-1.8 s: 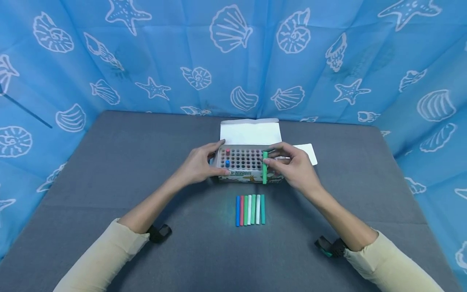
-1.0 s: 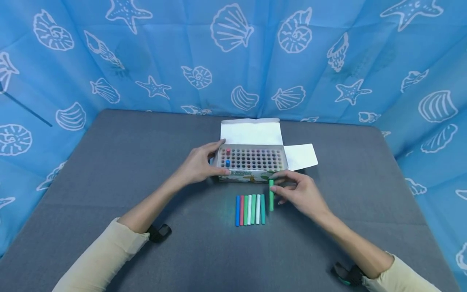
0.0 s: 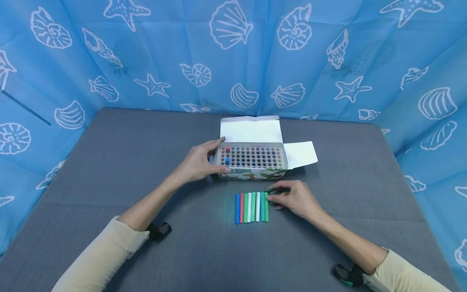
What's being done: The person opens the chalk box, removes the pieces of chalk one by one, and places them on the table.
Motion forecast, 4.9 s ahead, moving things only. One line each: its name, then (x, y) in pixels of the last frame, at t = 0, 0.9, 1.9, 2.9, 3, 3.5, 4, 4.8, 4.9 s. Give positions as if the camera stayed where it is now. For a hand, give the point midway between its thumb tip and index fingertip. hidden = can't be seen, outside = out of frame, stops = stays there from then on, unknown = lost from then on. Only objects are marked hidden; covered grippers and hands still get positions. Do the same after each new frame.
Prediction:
pinkish-red chalk stick: (228, 149) (228, 149) (228, 149) (229, 149) (229, 149) (232, 146) (234, 143) (249, 147) (253, 149)
right hand: (272, 195) (266, 177) (242, 147) (232, 151) (232, 151) (236, 146) (238, 140) (254, 137) (257, 138)

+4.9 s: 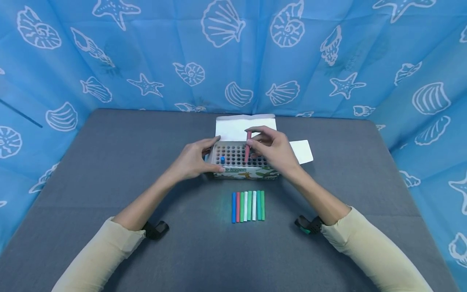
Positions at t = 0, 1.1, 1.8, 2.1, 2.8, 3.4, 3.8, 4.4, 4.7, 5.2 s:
pinkish-red chalk stick: (248, 148) (269, 174) (271, 191) (271, 198) (269, 206) stops
right hand: (251, 137) (272, 163) (274, 180) (274, 187) (274, 193) (274, 191) (273, 187) (267, 176) (261, 169) (247, 154)

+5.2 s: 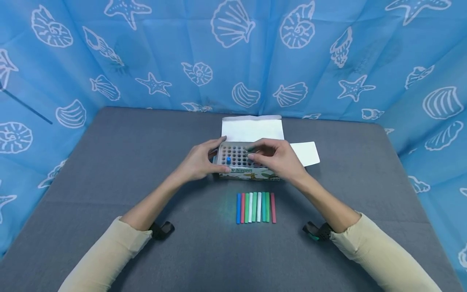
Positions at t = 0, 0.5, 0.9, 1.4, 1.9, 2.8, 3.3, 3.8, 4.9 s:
blue chalk stick: (228, 161) (228, 161) (228, 161) (229, 161) (229, 159) (232, 152) (241, 148) (255, 151) (277, 181)
right hand: (253, 155) (240, 152) (235, 158) (233, 161) (233, 161) (237, 149) (246, 140) (259, 141) (280, 169)

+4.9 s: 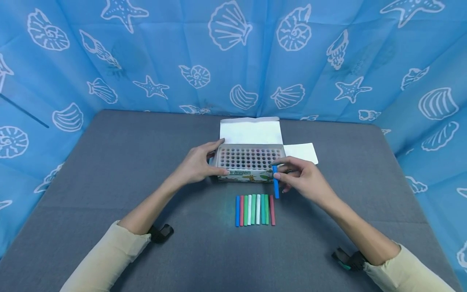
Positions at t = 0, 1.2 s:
blue chalk stick: (276, 182) (280, 208)
right hand: (278, 171) (283, 196)

